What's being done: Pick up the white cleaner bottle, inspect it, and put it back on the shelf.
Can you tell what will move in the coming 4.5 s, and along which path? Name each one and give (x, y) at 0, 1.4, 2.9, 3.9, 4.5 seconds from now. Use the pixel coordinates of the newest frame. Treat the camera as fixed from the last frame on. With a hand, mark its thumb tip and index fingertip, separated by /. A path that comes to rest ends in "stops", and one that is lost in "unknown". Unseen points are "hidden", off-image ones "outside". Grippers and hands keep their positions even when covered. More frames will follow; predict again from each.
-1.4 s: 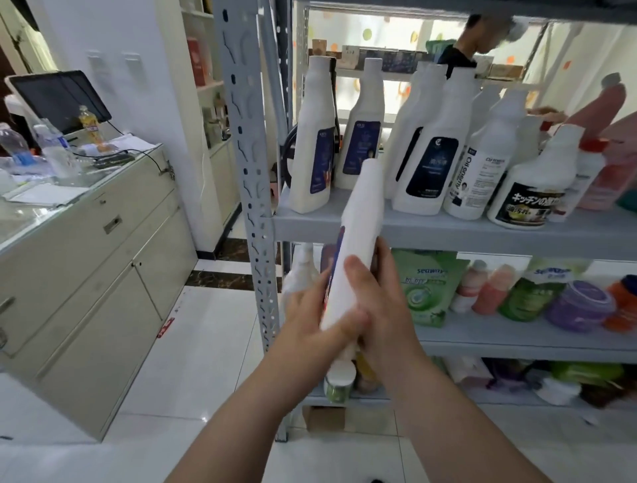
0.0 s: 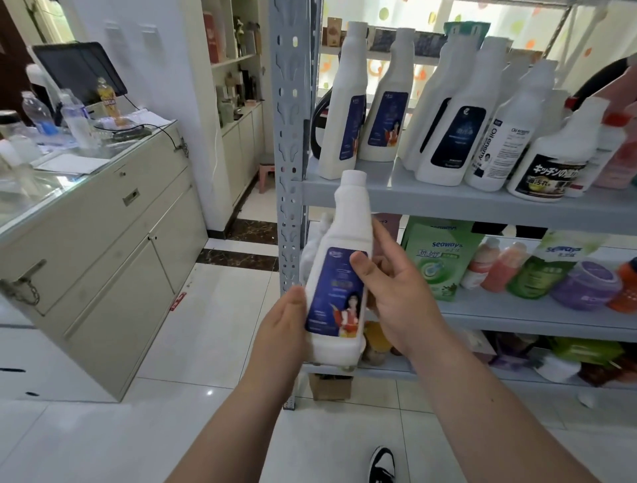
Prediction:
white cleaner bottle with purple picture label: (339, 274) (378, 185) (392, 105) stops
white cleaner bottle with purple picture label: (344, 108) (344, 108) (365, 110) (398, 113) (398, 111)
white cleaner bottle with dark navy label: (462, 118) (462, 118) (462, 118) (461, 117) (470, 203)
left hand: (297, 285)/(319, 300) (385, 243)/(365, 205) (347, 156)/(347, 107) (367, 175)/(364, 133) (431, 254)/(435, 220)
right hand: (353, 255)/(360, 215) (381, 178)/(382, 165) (397, 142)/(405, 108) (414, 159)/(480, 131) (459, 221)/(460, 206)

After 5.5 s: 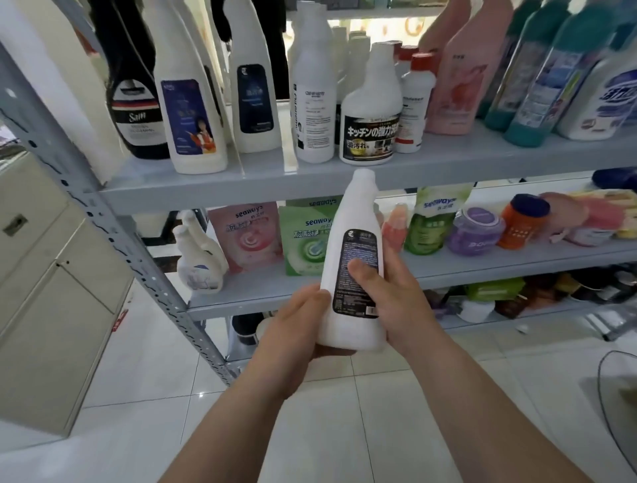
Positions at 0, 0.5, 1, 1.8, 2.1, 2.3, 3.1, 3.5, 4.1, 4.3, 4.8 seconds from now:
white cleaner bottle with dark navy label: (355, 264) (386, 274) (343, 259) (257, 257) (230, 252) (203, 241) (309, 111) (317, 91) (330, 89) stops
white cleaner bottle with dark navy label: (253, 80) (253, 80) (253, 80) (253, 80) (253, 80) (253, 80) (253, 80) (256, 71) (267, 82) (270, 85) (270, 90)
left hand: (321, 293)/(345, 289) (373, 284)/(380, 307) (307, 268)/(331, 279) (244, 282)/(242, 245) (213, 318)/(224, 265) (204, 323)/(176, 265) (249, 129)/(263, 118) (264, 89)/(226, 32) (277, 111)/(237, 62) (275, 120)/(243, 86) (272, 129)/(246, 92)
right hand: (351, 264)/(351, 237) (398, 246)/(358, 248) (354, 240)/(348, 218) (279, 231)/(256, 259) (271, 235)/(230, 252) (222, 234)/(222, 241) (280, 119)/(316, 90) (280, 104)/(333, 70) (290, 87)/(358, 71) (298, 85)/(362, 68) (298, 84)/(366, 62)

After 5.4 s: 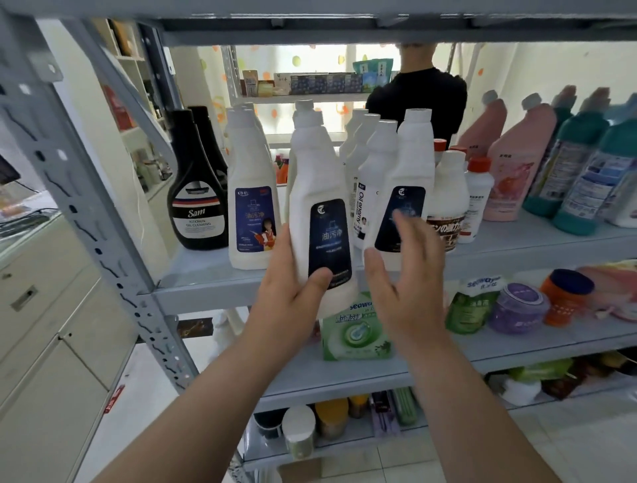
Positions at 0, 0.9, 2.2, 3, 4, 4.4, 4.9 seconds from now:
white cleaner bottle with dark navy label: (322, 219) (285, 412) (180, 451) (189, 395) (215, 299) (192, 206) (190, 203)
white cleaner bottle with dark navy label: (297, 129) (297, 129) (297, 129) (297, 129) (297, 129) (297, 129) (306, 163)
left hand: (323, 268)/(304, 219) (298, 479)/(301, 445) (212, 471)/(257, 473) (180, 450)/(163, 431) (211, 358)/(201, 316) (201, 264)/(173, 238) (214, 252)/(171, 241)
right hand: (371, 248)/(394, 213) (266, 408)/(289, 356) (225, 405)/(209, 367) (202, 445)/(198, 389) (229, 329)/(231, 293) (270, 208)/(281, 175) (285, 189)/(327, 161)

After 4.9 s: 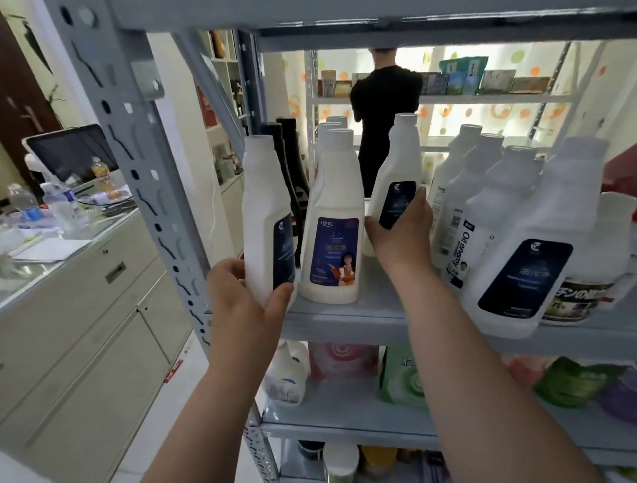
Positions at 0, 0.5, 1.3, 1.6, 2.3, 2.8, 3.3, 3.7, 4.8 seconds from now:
white cleaner bottle with dark navy label: (397, 187) (390, 187) (412, 236) (381, 324) (350, 478) (407, 475) (448, 435) (453, 429) outside
left hand: (286, 282)/(245, 265) (292, 281)/(249, 251) (282, 331)/(258, 284) (341, 406)/(341, 366) outside outside (425, 456)/(425, 449) (423, 453)/(442, 460) outside
right hand: (367, 214)/(420, 184) (367, 221)/(402, 205) (381, 270)/(423, 242) (363, 345)/(384, 309) (362, 464)/(345, 461) outside/(387, 428) (462, 415)/(442, 389) (466, 405)/(441, 389) outside/(336, 482)

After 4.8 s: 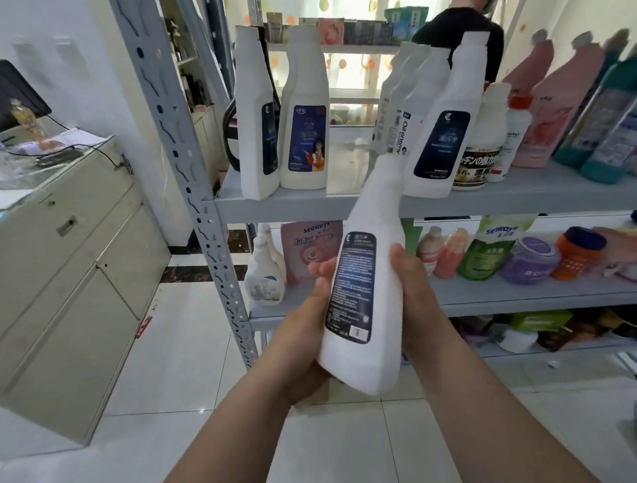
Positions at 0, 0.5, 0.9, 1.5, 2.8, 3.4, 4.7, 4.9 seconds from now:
white cleaner bottle with dark navy label: (446, 122) (446, 122) (446, 124) (394, 122) (345, 80) (345, 80) hidden hidden
white cleaner bottle with dark navy label: (258, 119) (258, 119) (258, 119) (258, 119) (258, 119) (254, 119) (380, 119) (378, 112)
white cleaner bottle with dark navy label: (365, 279) (358, 236) (364, 160) (333, 155) (374, 116) (355, 110) (344, 87) (344, 87)
left hand: (326, 271)/(365, 284) (361, 283)/(348, 249) (367, 206)/(352, 181) (335, 200)/(327, 175) (349, 153)/(330, 121) (264, 159)/(248, 141) (360, 165)/(358, 109) (372, 165)/(398, 126)
right hand: (375, 245)/(326, 258) (363, 218)/(366, 183) (416, 168)/(467, 146) (380, 173)/(412, 144) (365, 127)/(370, 116) (343, 122)/(356, 115) (400, 205)/(402, 190) (402, 197)/(416, 169)

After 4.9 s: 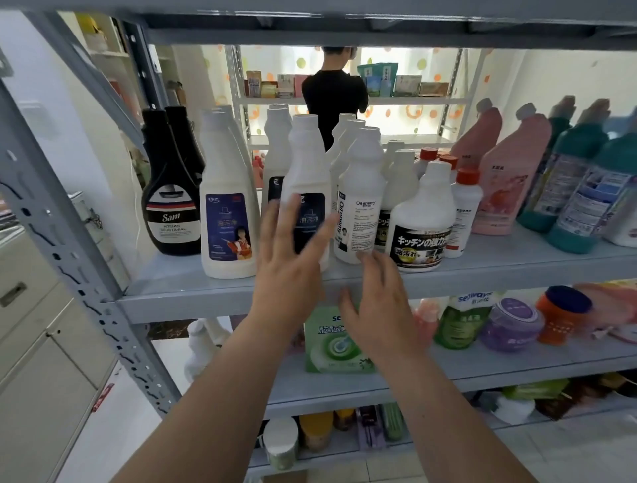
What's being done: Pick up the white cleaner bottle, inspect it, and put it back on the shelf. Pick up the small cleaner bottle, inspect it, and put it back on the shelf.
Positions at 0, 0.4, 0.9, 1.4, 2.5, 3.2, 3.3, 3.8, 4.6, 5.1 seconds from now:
white cleaner bottle with dark navy label: (306, 196) (293, 197) (292, 202) stops
small white Oil enemy cleaner bottle: (359, 199) (359, 199) (352, 198) (339, 231) (498, 435) (481, 411) (468, 393) (442, 410) (523, 446) (634, 437)
left hand: (304, 253)/(328, 212) (308, 265)/(317, 240) (299, 307)/(302, 270) (296, 330)/(301, 283) (479, 456)/(452, 425) (452, 394)/(445, 393) (476, 429)/(427, 378) (424, 442)/(404, 417) (473, 468)/(440, 439) (571, 475)/(507, 425)
right hand: (343, 286)/(360, 252) (342, 259)/(378, 217) (332, 244)/(382, 208) (324, 277)/(379, 222) (449, 385)/(440, 345) (443, 361)/(426, 342) (428, 367)/(417, 354) (431, 391)/(399, 366) (480, 406)/(447, 348) (576, 366)/(477, 336)

